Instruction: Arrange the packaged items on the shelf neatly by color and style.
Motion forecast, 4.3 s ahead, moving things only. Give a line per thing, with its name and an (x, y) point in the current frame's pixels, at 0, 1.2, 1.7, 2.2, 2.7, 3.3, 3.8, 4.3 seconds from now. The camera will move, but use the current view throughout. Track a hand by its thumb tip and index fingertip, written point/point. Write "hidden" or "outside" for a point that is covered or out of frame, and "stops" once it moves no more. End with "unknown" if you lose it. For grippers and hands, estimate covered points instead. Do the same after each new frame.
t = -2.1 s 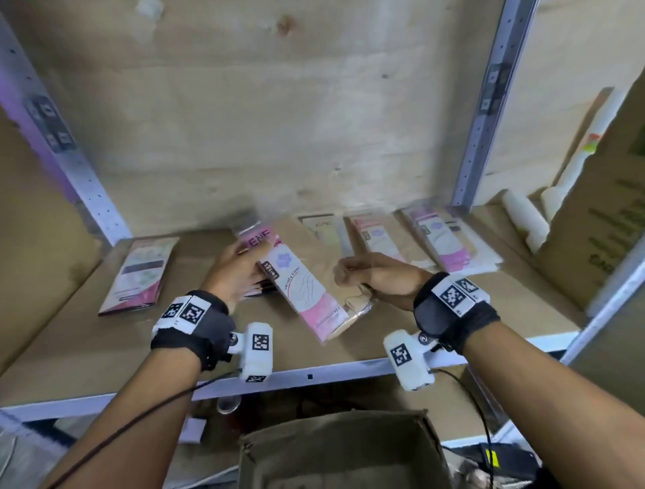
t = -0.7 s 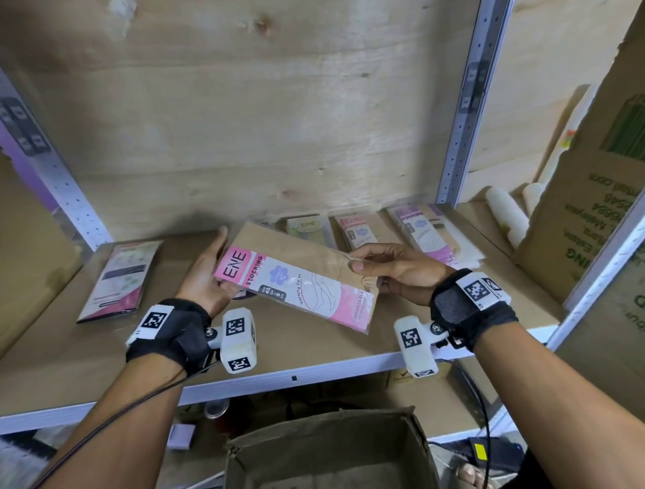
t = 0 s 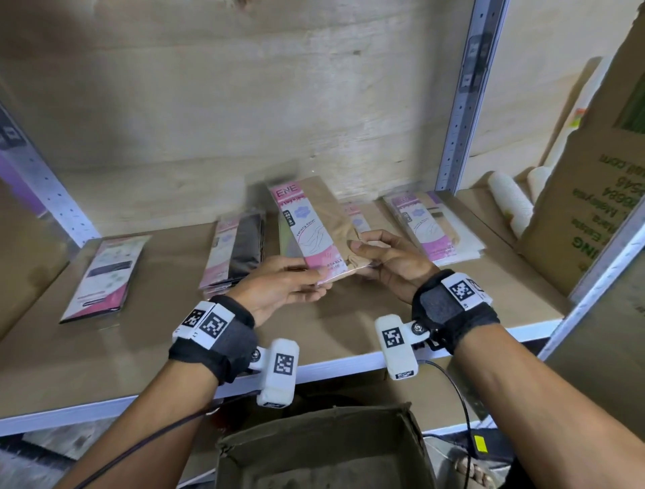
beige sock packet with pink label: (317, 228) (370, 229) (362, 228) stops
black sock packet with pink label: (106, 276) (106, 276) (106, 276) (106, 276) (106, 276) (120, 288) (129, 249) (267, 262)
left hand: (327, 273)/(329, 270) (374, 261)/(350, 246) (355, 232)/(337, 233) (173, 235)/(176, 238) (79, 289)/(81, 290) (67, 319)/(78, 303) (96, 245)/(100, 238) (235, 242)/(241, 241)
right hand: (352, 247)/(360, 237) (400, 251)/(403, 242) (392, 235)/(395, 221) (294, 263)/(290, 262) (153, 278)/(143, 275) (131, 292)/(129, 277) (173, 217)/(165, 229) (290, 276)/(285, 267)

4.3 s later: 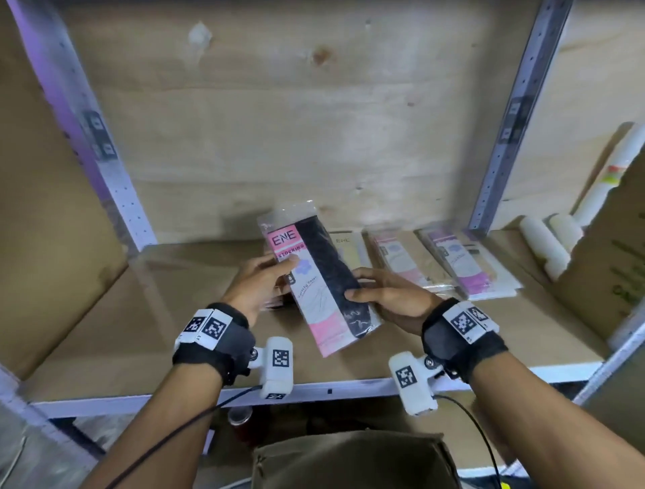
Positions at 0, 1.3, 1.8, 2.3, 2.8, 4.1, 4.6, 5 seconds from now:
black sock packet with pink label: (319, 280) (334, 297) (334, 301) (326, 261) (289, 245) (284, 259) stops
left hand: (299, 259)/(301, 259) (286, 257)/(298, 266) (275, 249)/(280, 275) (307, 277)/(308, 285) (281, 269)/(271, 260) (257, 254)/(252, 257) (312, 288)/(309, 306) (350, 318)/(346, 326)
right hand: (347, 295)/(340, 286) (380, 297)/(372, 288) (379, 298)/(370, 287) (347, 275)/(356, 264) (308, 268)/(317, 255) (310, 264)/(313, 257) (344, 288)/(343, 291) (405, 315)/(402, 317)

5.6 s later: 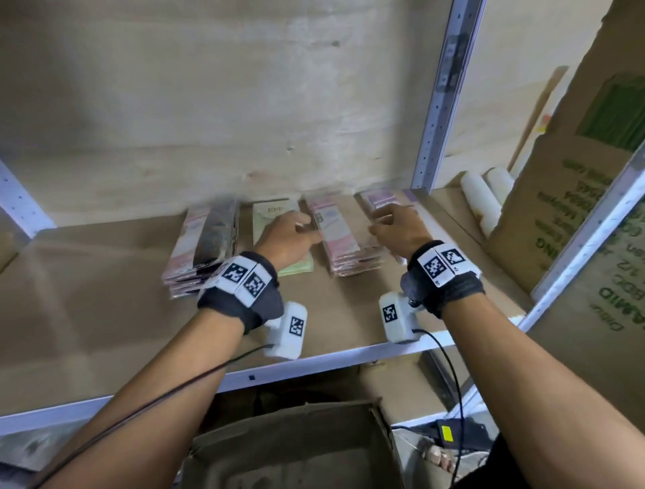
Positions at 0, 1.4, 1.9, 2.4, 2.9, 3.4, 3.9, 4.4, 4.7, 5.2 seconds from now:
left hand: (323, 233)/(318, 229) (342, 224)/(328, 225) (281, 212)/(261, 218) (282, 228)/(258, 232) (281, 227)/(257, 231) (211, 192)/(204, 200) (202, 252)/(194, 261) (198, 253)/(186, 257) (196, 214)/(171, 212) (417, 190)/(401, 199)
right hand: (369, 226)/(372, 216) (368, 228)/(375, 212) (303, 230)/(304, 215) (290, 250)/(306, 226) (290, 250)/(304, 226) (279, 229)/(281, 206) (213, 244)/(228, 249) (212, 251)/(221, 255) (258, 217)/(265, 205) (447, 209)/(440, 201)

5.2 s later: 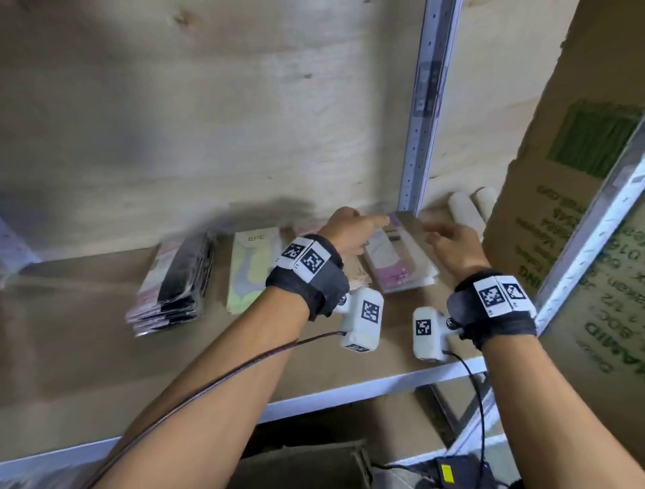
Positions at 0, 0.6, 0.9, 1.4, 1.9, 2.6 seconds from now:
left hand: (390, 219)/(376, 227) (410, 233)/(391, 240) (409, 234)/(391, 240) (413, 232)/(393, 240) (400, 210)/(388, 222) (290, 243)/(285, 245)
right hand: (426, 235)/(420, 227) (419, 252)/(421, 242) (421, 254)/(418, 244) (424, 253)/(421, 242) (426, 251)/(427, 240) (430, 257)/(429, 251)

